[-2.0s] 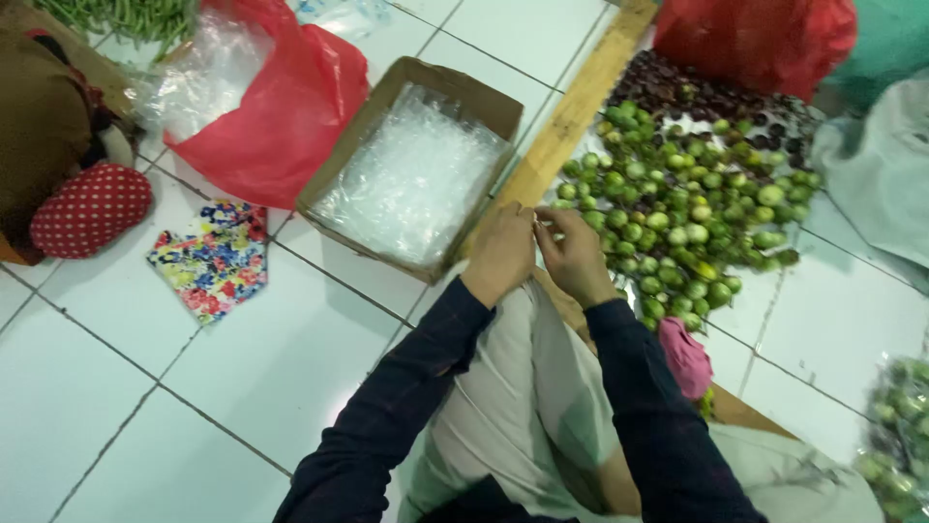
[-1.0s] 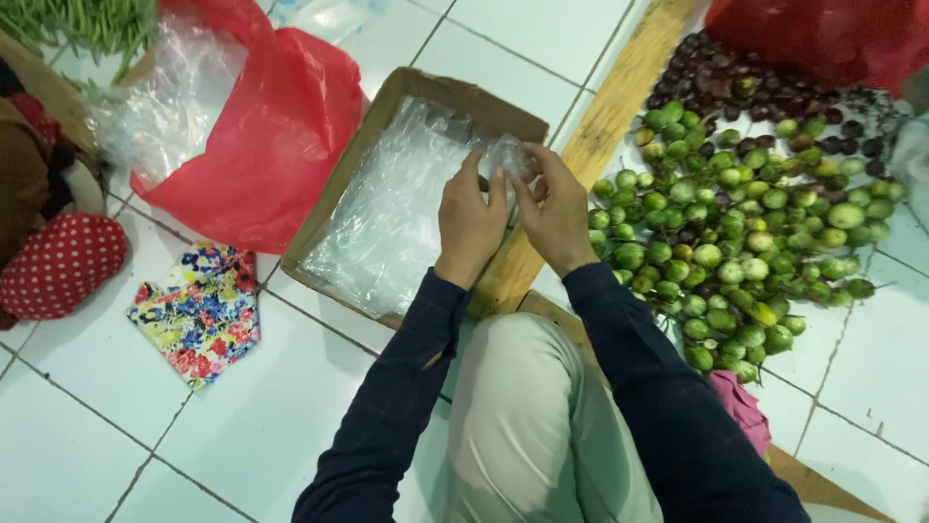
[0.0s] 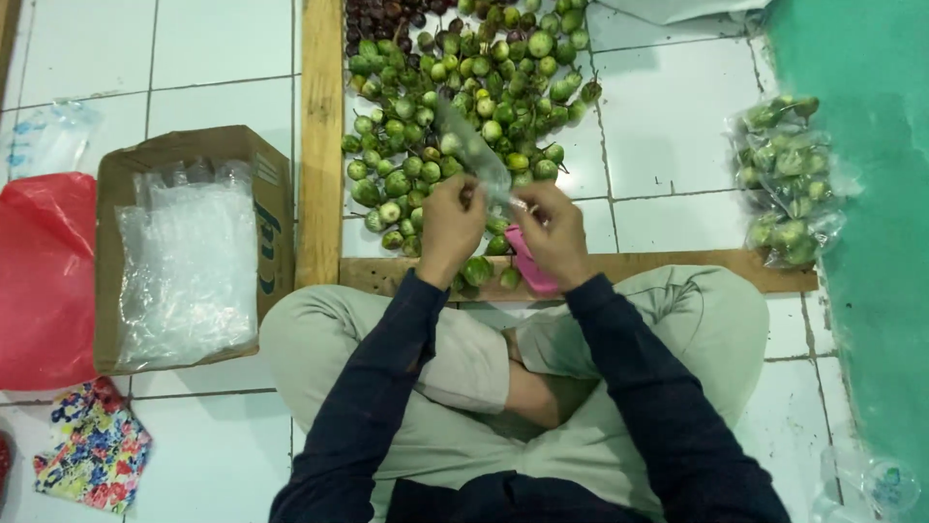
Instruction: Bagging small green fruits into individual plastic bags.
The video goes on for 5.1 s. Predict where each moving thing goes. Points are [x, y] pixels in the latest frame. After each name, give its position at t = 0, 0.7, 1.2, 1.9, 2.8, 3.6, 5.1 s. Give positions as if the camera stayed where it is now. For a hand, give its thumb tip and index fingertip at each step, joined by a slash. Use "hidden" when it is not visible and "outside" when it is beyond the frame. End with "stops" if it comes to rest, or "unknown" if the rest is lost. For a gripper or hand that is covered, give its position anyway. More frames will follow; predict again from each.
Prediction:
clear plastic bag: [473, 153] [494, 175] [447, 168] [454, 169] [463, 126] [512, 114] [515, 167]
small green fruit: [476, 270] [476, 270] [476, 270] [473, 262] [508, 205] [528, 187] [516, 216]
left hand: [477, 187]/[481, 184] [478, 193]/[479, 182] [450, 190]/[451, 173] [440, 179]/[446, 172] [491, 179]/[498, 173] [504, 182]/[517, 164] [498, 193]/[506, 187]
right hand: [511, 205]/[506, 194] [498, 206]/[510, 201] [472, 257]/[491, 228] [466, 282]/[476, 251] [499, 227]/[503, 184] [512, 206]/[528, 187] [525, 217]/[523, 192]

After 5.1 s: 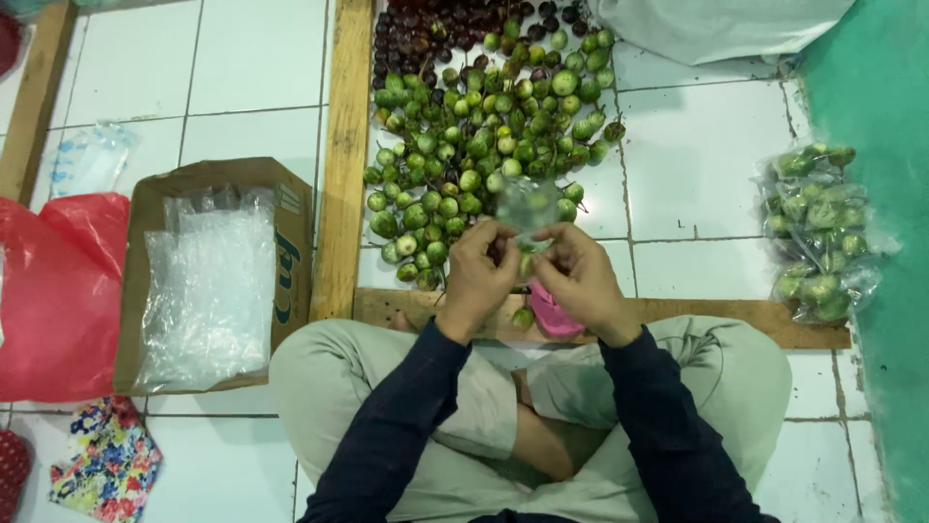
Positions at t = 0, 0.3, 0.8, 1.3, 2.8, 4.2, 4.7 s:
clear plastic bag: [527, 215] [529, 241] [525, 260] [523, 261] [521, 262] [506, 258] [502, 256]
small green fruit: [525, 263] [526, 264] [518, 282] [523, 262] [521, 261] [502, 257] [496, 254]
left hand: [509, 240]/[516, 234] [509, 246]/[519, 231] [505, 246]/[519, 228] [505, 252]/[508, 248] [504, 254]/[513, 243] [481, 247]/[488, 232] [478, 248]/[485, 232]
right hand: [535, 265]/[534, 240] [544, 258]/[537, 235] [549, 249]/[545, 228] [543, 242]/[543, 225] [538, 266]/[533, 254] [460, 338]/[453, 328] [453, 347]/[451, 321]

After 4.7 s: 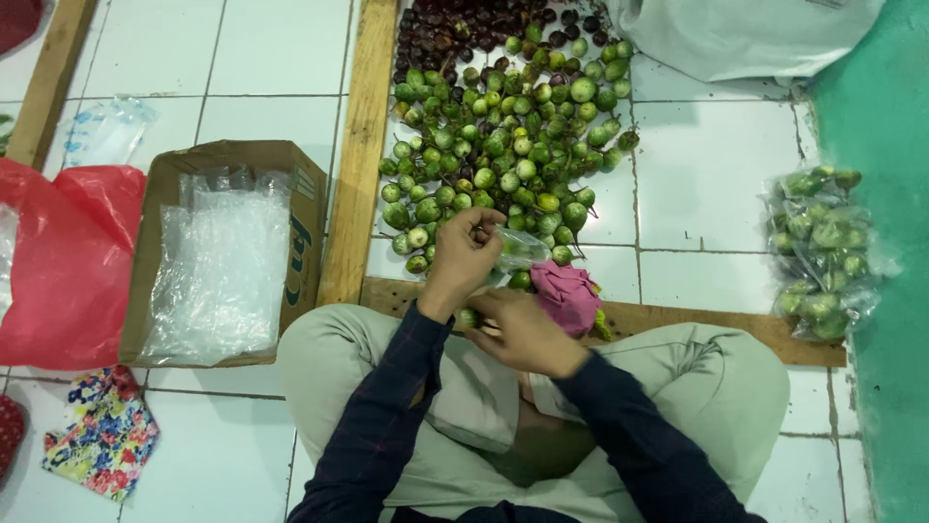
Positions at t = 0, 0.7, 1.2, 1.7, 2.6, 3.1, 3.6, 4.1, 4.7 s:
clear plastic bag: [517, 250] [525, 262] [529, 253] [533, 252] [520, 268] [518, 270] [528, 276] [551, 257] [556, 298]
small green fruit: [512, 247] hidden hidden hidden hidden hidden [493, 327] [515, 321] [549, 313]
left hand: [494, 241]/[502, 225] [523, 246]/[531, 244] [526, 245]/[533, 240] [528, 257]/[538, 240] [509, 258]/[513, 249] [507, 261]/[521, 245] [531, 267]/[540, 287] [536, 258]/[540, 252] [564, 273]/[576, 276]
right hand: [464, 334]/[464, 310] [533, 246]/[536, 246] [531, 263]/[546, 228] [537, 255]/[554, 244] [537, 278]/[528, 251] [511, 289]/[506, 247] [558, 265]/[555, 213] [563, 234]/[556, 254] [557, 277]/[554, 259]

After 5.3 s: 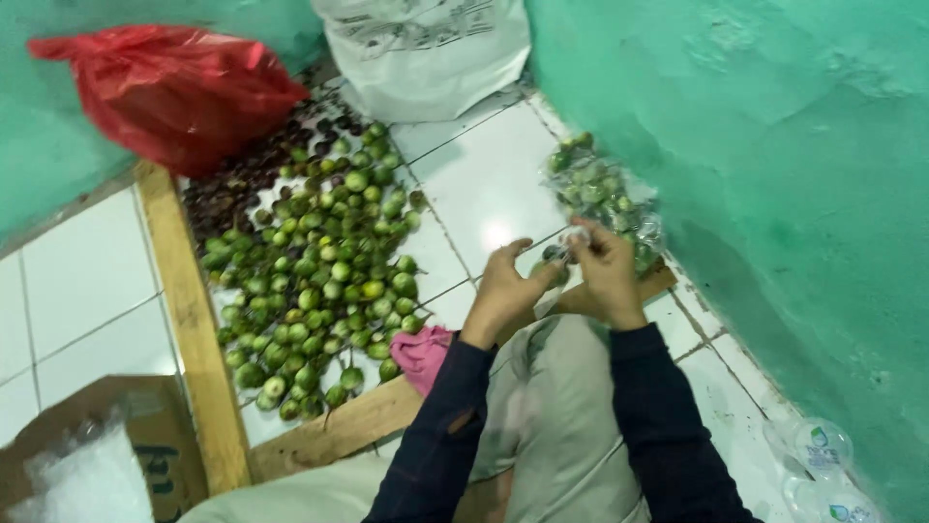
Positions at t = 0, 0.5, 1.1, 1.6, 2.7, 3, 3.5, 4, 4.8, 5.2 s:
clear plastic bag: [560, 259] [593, 206] [584, 245] stops
pink cloth: [424, 356] [424, 356] [424, 356] [424, 356] [424, 356] [424, 356] [410, 358] [400, 362] [390, 409] [403, 399]
small green fruit: hidden hidden hidden hidden hidden hidden [355, 384] [375, 376] [318, 399] [339, 384]
left hand: [557, 265]/[531, 242] [609, 211]/[606, 181] [526, 283]/[520, 248] [393, 395]/[388, 369] [418, 395]/[413, 372] [416, 401]/[414, 374] [390, 385]/[379, 372] [386, 361]/[396, 364] [327, 380]/[328, 366] [345, 373]/[349, 361]
right hand: [575, 237]/[570, 220] [625, 178]/[625, 176] [518, 283]/[517, 270] [532, 264]/[575, 225] [551, 268]/[554, 249] [547, 277]/[549, 260] [410, 376]/[430, 348] [387, 379]/[406, 342] [390, 417]/[396, 417] [394, 393]/[395, 403]

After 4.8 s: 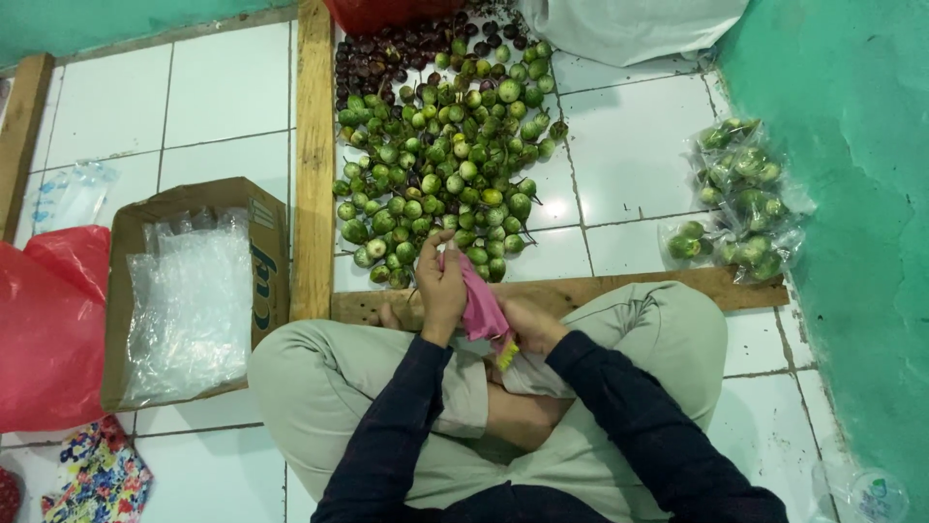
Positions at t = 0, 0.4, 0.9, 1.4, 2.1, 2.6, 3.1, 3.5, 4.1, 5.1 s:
pink cloth: [480, 301] [488, 298] [542, 254] [531, 258] [511, 260] [513, 257] [520, 256] [524, 258] [522, 252] [535, 259]
small green fruit: hidden hidden [482, 272] [482, 272] [490, 283] [490, 263] [502, 267] [496, 268] [494, 253] [508, 279]
left hand: [451, 248]/[455, 236] [456, 252]/[459, 245] [472, 263]/[459, 256] [468, 263]/[466, 250] [518, 293]/[512, 276] [492, 261]/[482, 250] [505, 270]/[505, 250] [506, 273]/[508, 250] [480, 251]/[487, 243] [519, 288]/[517, 265]
right hand: [476, 308]/[474, 313] [490, 288]/[482, 299] [536, 240]/[541, 239] [524, 245]/[529, 245] [509, 253]/[506, 261] [506, 263]/[510, 251] [520, 252]/[516, 250] [513, 253]/[510, 250] [525, 245]/[519, 231] [519, 249]/[527, 262]

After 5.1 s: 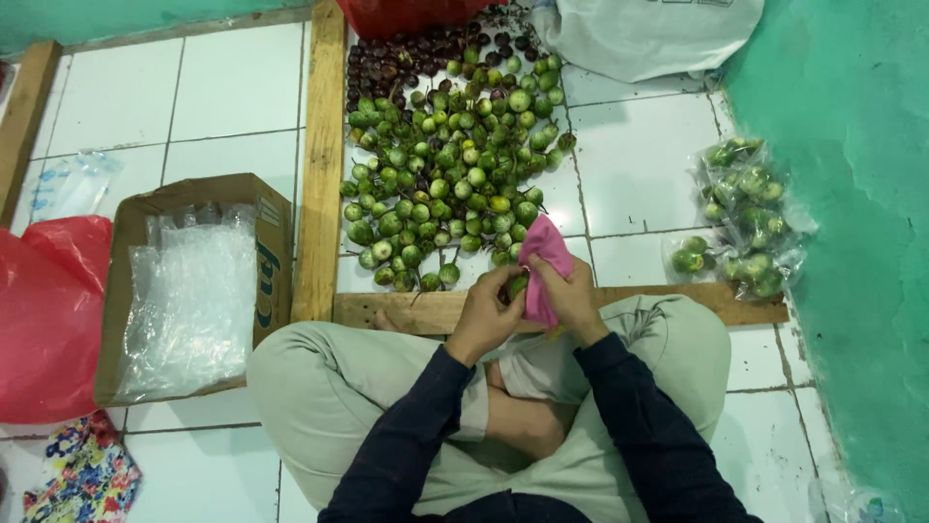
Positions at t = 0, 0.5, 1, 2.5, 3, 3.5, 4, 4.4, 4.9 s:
pink cloth: [544, 266] [520, 271] [525, 276] [517, 293] [504, 289] [518, 287] [507, 287] [534, 267] [571, 250]
small green fruit: [517, 285] [499, 263] [510, 263] [495, 281] [482, 276] [497, 288] [483, 276] [469, 280] [474, 301]
left hand: [527, 294]/[526, 271] [513, 277]/[512, 258] [512, 272]/[511, 252] [509, 284]/[502, 263] [493, 271]/[489, 264] [507, 286]/[509, 276] [493, 269]/[495, 263] [483, 279]/[476, 266] [480, 303]/[464, 300]
right hand: [527, 256]/[534, 269] [517, 261]/[505, 256] [519, 256]/[513, 264] [497, 271]/[502, 277] [494, 278]/[519, 254] [506, 266]/[511, 268] [516, 273]/[508, 274] [537, 248]/[531, 252] [584, 226]/[575, 236]

